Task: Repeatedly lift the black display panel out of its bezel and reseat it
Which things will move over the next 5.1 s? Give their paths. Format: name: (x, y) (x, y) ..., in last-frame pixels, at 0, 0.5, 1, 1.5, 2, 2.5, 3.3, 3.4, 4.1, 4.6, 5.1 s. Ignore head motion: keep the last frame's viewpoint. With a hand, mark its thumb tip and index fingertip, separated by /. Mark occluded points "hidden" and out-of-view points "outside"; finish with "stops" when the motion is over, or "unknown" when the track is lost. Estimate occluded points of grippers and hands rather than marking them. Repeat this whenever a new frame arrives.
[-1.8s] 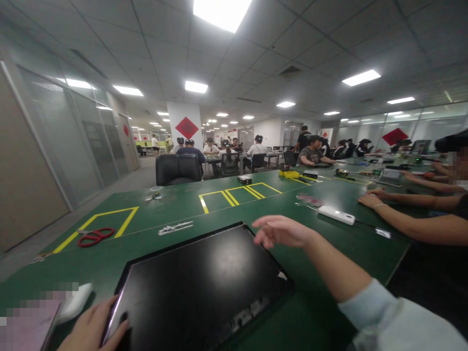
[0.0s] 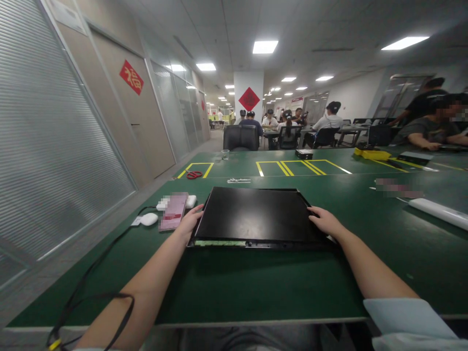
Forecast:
black display panel: (256, 213) (257, 217) (255, 217) (256, 216) (256, 212) (258, 210) (265, 203) (267, 202) (311, 198) (342, 195) (339, 194)
left hand: (207, 212)/(203, 205) (209, 214)/(210, 214) (208, 217)/(206, 220) (212, 217)/(203, 221) (210, 213)/(205, 215) (213, 213)/(207, 209) (206, 209)/(207, 212) (206, 209)/(208, 212) (211, 213)/(213, 216) (211, 217)/(213, 216) (205, 221)/(208, 215)
right hand: (309, 216)/(304, 210) (310, 216)/(305, 209) (307, 217)/(302, 210) (306, 217)/(301, 210) (306, 211)/(304, 207) (310, 206)/(306, 202) (327, 196)/(310, 194) (329, 196)/(312, 193) unknown

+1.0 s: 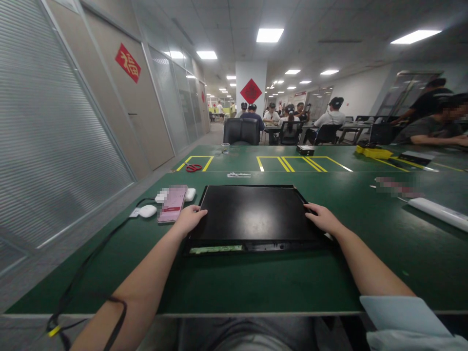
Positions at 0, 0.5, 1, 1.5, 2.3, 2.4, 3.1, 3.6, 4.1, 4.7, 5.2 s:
black display panel: (254, 212) (256, 211) (256, 207) (258, 205) (266, 199) (267, 198) (312, 195) (343, 193) stops
left hand: (207, 211)/(205, 214) (211, 211)/(203, 214) (210, 207)/(205, 208) (212, 207)/(207, 203) (205, 203)/(207, 206) (205, 203)/(208, 205) (211, 207)/(213, 210) (210, 211)/(212, 210) (204, 215)/(207, 208) (205, 215)/(209, 210) (206, 216)/(209, 211)
right hand: (306, 213)/(301, 206) (306, 213)/(301, 206) (306, 207)/(304, 204) (311, 203)/(306, 199) (329, 193)/(312, 191) (330, 193)/(313, 190) unknown

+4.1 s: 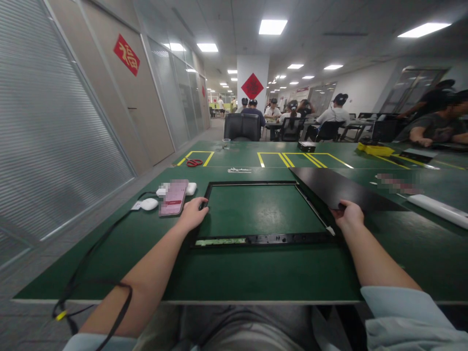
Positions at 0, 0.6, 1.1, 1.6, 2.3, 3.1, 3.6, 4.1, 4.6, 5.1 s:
black display panel: (341, 187) (341, 187) (342, 188) (338, 186) (291, 186) (265, 197) (258, 195) (249, 193) (248, 196) (245, 196)
left hand: (206, 209)/(209, 202) (206, 209)/(210, 204) (208, 210)/(211, 205) (208, 211)/(211, 206) (209, 205)/(208, 200) (205, 198)/(201, 196) (195, 196)/(193, 194) (189, 191)/(187, 186) (190, 189)/(188, 188) (185, 188)/(185, 186)
right hand: (338, 202)/(344, 201) (343, 203)/(350, 203) (341, 202)/(347, 202) (335, 198)/(340, 200) (312, 201)/(314, 199) unknown

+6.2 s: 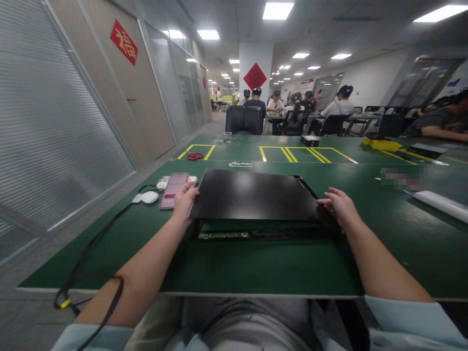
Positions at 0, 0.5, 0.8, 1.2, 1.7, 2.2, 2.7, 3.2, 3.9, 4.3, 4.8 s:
left hand: (200, 190)/(194, 184) (206, 197)/(204, 191) (207, 197)/(204, 192) (208, 198)/(204, 194) (209, 200)/(210, 194) (211, 202)/(213, 195) (212, 201)/(212, 191) (212, 200)/(211, 191) stops
right hand: (322, 194)/(324, 188) (324, 197)/(327, 190) (324, 199)/(327, 191) (325, 202)/(323, 193) (325, 202)/(321, 195) (325, 202)/(321, 196) (324, 202)/(320, 197) (323, 201)/(319, 197) (358, 182)/(327, 176) (338, 183)/(325, 187) (323, 191)/(315, 197)

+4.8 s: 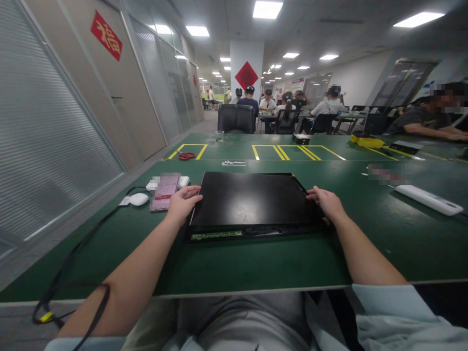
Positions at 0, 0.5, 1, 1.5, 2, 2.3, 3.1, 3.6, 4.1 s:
right hand: (313, 187)/(306, 194) (311, 188)/(304, 193) (308, 191)/(304, 194) (307, 192)/(304, 194) (306, 196)/(304, 196) (307, 197)/(304, 196) (307, 200)/(304, 197) stops

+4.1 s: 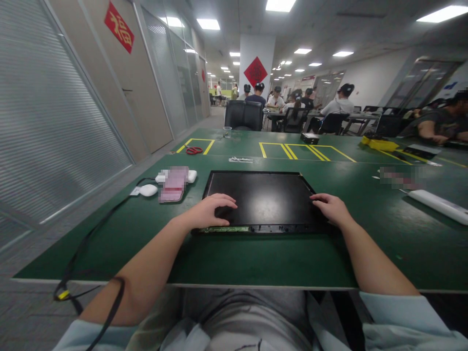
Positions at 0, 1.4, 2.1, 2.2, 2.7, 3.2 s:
left hand: (228, 224)/(237, 210) (228, 224)/(236, 211) (214, 196)/(214, 192) (212, 195)/(213, 192) (223, 220)/(227, 199) (211, 225)/(222, 193)

